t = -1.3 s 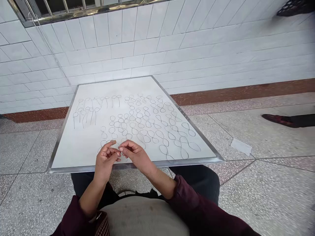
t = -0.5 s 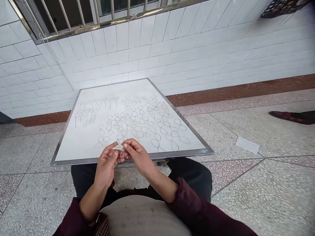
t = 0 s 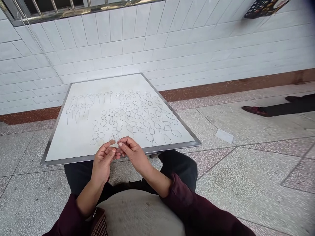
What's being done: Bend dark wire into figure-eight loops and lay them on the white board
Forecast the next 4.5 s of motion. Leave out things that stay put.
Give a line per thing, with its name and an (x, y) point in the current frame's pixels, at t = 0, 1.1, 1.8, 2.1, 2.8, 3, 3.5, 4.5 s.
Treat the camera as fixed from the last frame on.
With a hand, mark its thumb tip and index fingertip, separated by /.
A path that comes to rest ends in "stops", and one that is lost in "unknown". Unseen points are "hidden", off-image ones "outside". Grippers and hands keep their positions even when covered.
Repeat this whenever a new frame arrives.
thin dark wire loop with stem: (117, 149) (114, 146) (114, 146) (115, 147) (115, 143) (113, 143) (112, 147) (107, 147)
left hand: (115, 148)/(114, 141) (113, 146)/(111, 139) (112, 146)/(110, 139) (113, 148)/(111, 139) (113, 146)/(109, 137) (110, 145)/(106, 136) (109, 146)/(106, 135) (107, 145)/(100, 136)
right hand: (118, 143)/(119, 144) (116, 147)/(117, 151) (120, 146)/(117, 151) (118, 150)/(116, 154) (117, 148)/(115, 151) (115, 150)/(113, 155) (117, 154)/(113, 154) (115, 155)/(111, 159)

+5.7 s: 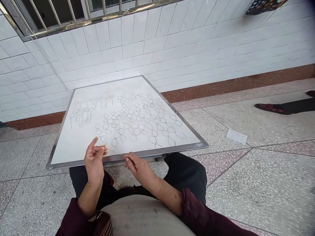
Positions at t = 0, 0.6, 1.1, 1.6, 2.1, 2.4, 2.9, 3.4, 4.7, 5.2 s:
thin dark wire loop with stem: (106, 148) (105, 148) (109, 149) (110, 150) (123, 153) (123, 154) (120, 158) stops
left hand: (103, 145)/(97, 138) (104, 146)/(99, 139) (109, 149)/(102, 139) (110, 149)/(104, 140) (123, 155)/(117, 142) (123, 156)/(118, 145) (124, 158)/(120, 147) (123, 157)/(122, 148) (121, 158)/(118, 146) (119, 158)/(116, 147)
right hand: (127, 159)/(124, 161) (129, 163)/(122, 158) (118, 157)/(116, 158) (119, 160)/(113, 158) (123, 145)/(121, 147) (124, 147)/(121, 148) (120, 153)/(118, 156) (121, 155)/(120, 154) (123, 159)/(123, 157) (125, 156)/(123, 152)

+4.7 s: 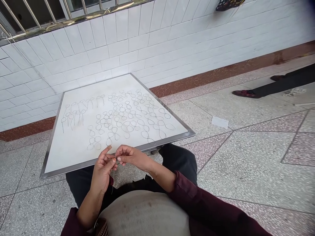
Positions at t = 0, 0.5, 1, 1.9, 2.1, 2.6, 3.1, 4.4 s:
thin dark wire loop with stem: (116, 159) (115, 158) (114, 157) (113, 157) (110, 156) (107, 155) (107, 154) (113, 155)
left hand: (115, 157)/(111, 146) (113, 157)/(109, 146) (114, 157)/(110, 147) (114, 159)/(111, 151) (110, 156)/(107, 148) (108, 154)/(104, 147) (107, 153)/(103, 146) (114, 157)/(110, 147)
right hand: (117, 158)/(117, 156) (118, 155)/(117, 151) (116, 155)/(116, 152) (114, 157)/(115, 155) (112, 159)/(114, 156) (113, 159)/(110, 160) (113, 161)/(110, 162) (113, 154)/(112, 153)

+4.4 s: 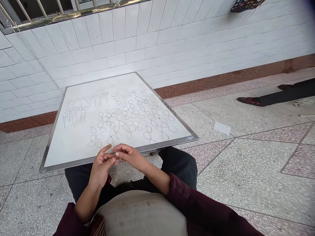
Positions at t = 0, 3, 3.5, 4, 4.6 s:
thin dark wire loop with stem: (115, 154) (84, 121) (88, 110) (88, 109) (92, 110)
left hand: (116, 156)/(111, 145) (84, 126)/(83, 122) (89, 116)/(91, 112) (88, 113)/(87, 106) (91, 114)/(88, 107)

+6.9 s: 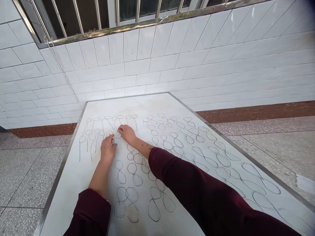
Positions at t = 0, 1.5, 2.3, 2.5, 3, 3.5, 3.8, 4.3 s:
dark wire figure-eight loop: (121, 172) (121, 172) (115, 170) (111, 167) outside hidden hidden outside
left hand: (115, 144)/(115, 135) (112, 193)/(106, 178) (113, 172)/(109, 159) (109, 168)/(102, 154) outside/(159, 211) outside unknown
right hand: (118, 130)/(118, 132) outside outside outside outside unknown

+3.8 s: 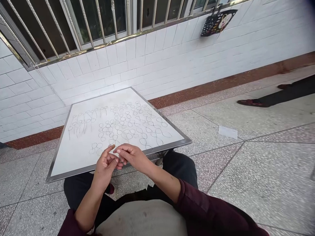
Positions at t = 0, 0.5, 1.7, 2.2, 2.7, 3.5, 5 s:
dark wire figure-eight loop: (118, 156) (121, 156) (123, 155) (127, 154) (123, 156) (125, 162) (129, 162)
left hand: (119, 157)/(115, 145) (123, 158)/(119, 147) (124, 159)/(120, 148) (123, 159)/(121, 149) (121, 158)/(117, 147) (125, 163)/(122, 152) (123, 165)/(123, 154)
right hand: (117, 150)/(115, 153) (121, 151)/(119, 153) (123, 149)/(124, 152) (131, 141)/(133, 142) (129, 155)/(125, 156) (131, 161)/(129, 165) (138, 161)/(135, 164)

